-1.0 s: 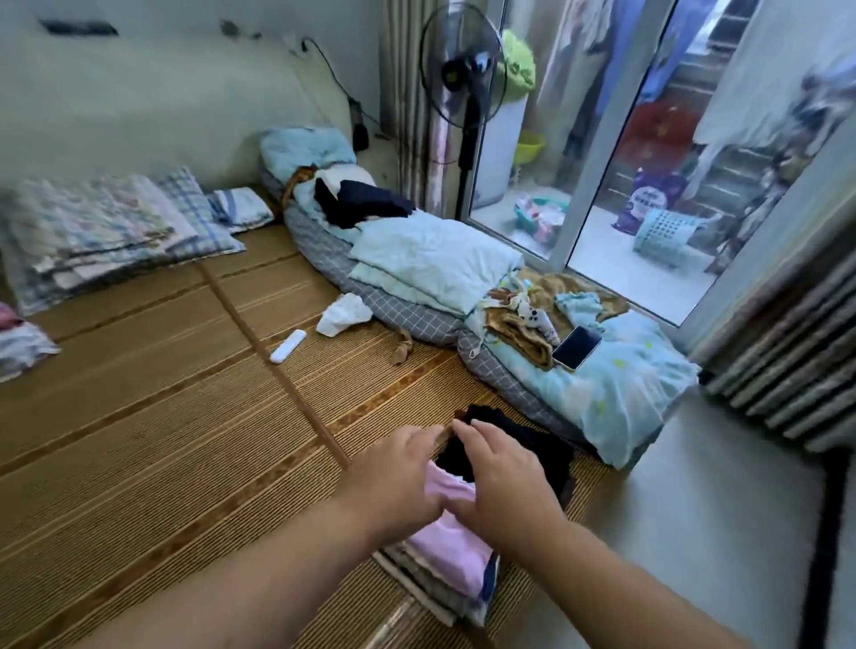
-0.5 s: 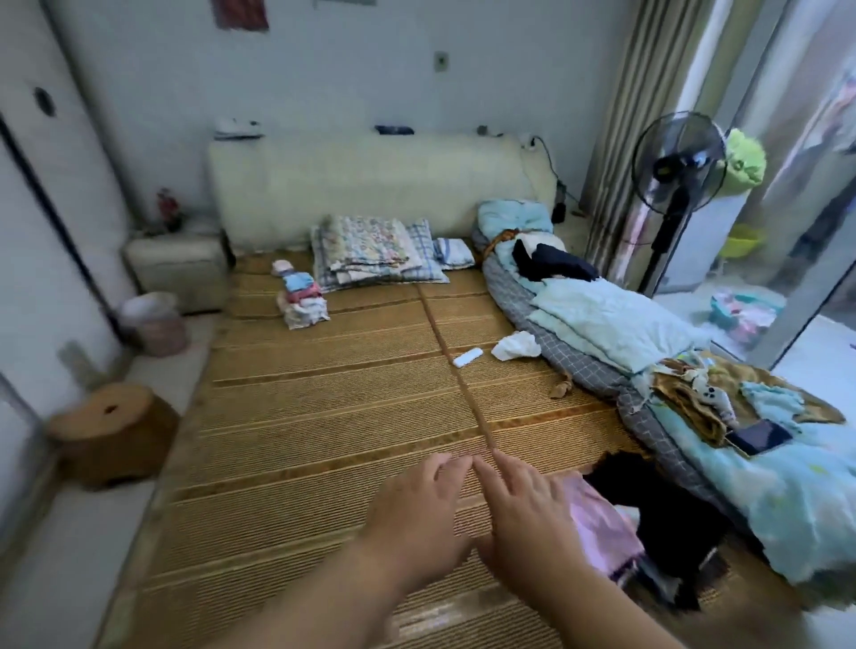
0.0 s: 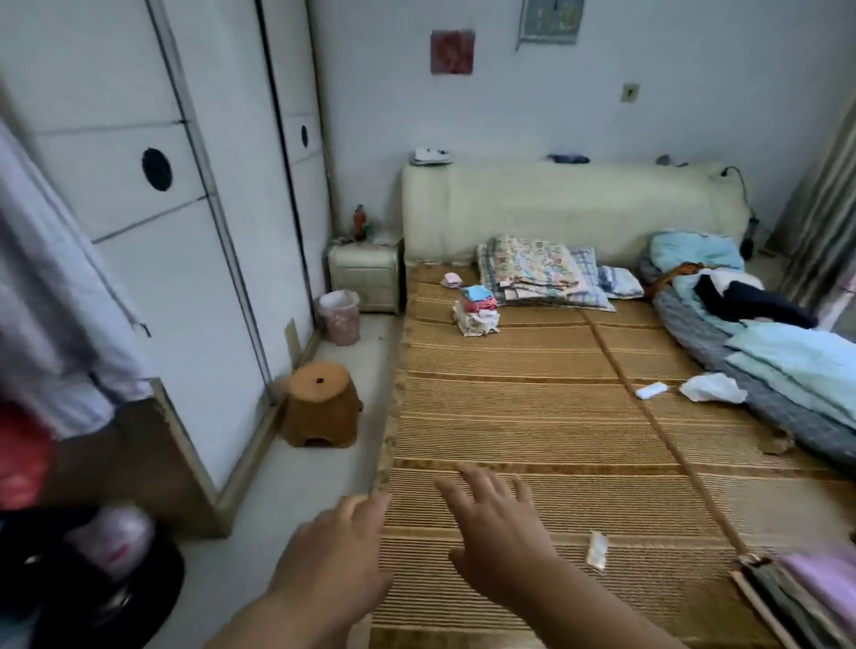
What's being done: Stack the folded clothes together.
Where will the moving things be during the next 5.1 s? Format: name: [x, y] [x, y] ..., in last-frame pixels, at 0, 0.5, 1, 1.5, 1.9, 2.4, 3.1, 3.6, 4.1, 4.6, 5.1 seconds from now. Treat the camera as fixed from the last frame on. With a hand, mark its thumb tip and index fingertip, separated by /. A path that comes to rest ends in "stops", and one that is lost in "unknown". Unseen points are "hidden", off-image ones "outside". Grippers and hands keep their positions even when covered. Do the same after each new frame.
stack of folded clothes with light blue and red garments on top: [476, 310] [476, 310] [476, 310] [476, 310] [476, 310] [476, 310] [476, 310] [476, 310] [473, 312] [472, 311] [483, 290]
left hand: [411, 563]/[396, 481] [62, 573]/[86, 495] [193, 429]/[210, 387] [311, 317]/[322, 295] [350, 285]/[365, 272] [416, 267]/[428, 257] [461, 263]/[467, 262] [479, 288]/[480, 284] [475, 306]/[477, 313] [475, 305]/[478, 314] [484, 282]/[493, 288]
right hand: [450, 541]/[431, 465] [187, 523]/[187, 455] [254, 413]/[260, 367] [327, 320]/[339, 295] [369, 295]/[382, 276] [430, 277]/[442, 262] [460, 271]/[475, 259] [477, 288]/[498, 298] [471, 312]/[489, 321] [472, 309]/[487, 320] [481, 288]/[498, 301]

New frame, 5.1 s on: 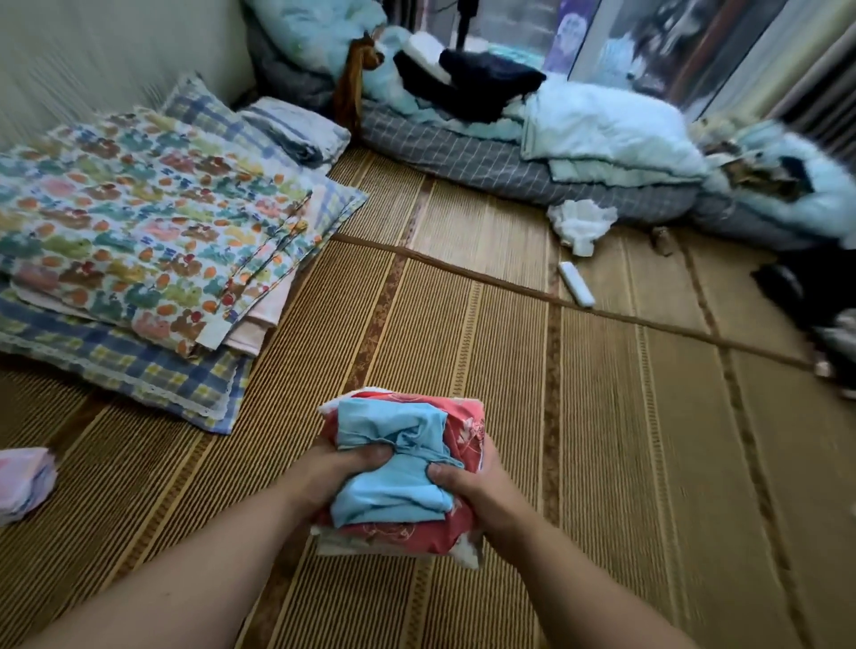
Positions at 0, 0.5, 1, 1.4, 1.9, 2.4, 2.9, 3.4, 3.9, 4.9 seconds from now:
stack of folded clothes with light blue and red garments on top: [397, 468] outside hidden hidden hidden hidden outside outside outside outside
left hand: [387, 454]/[379, 416] outside unknown
right hand: [422, 483]/[442, 430] outside unknown

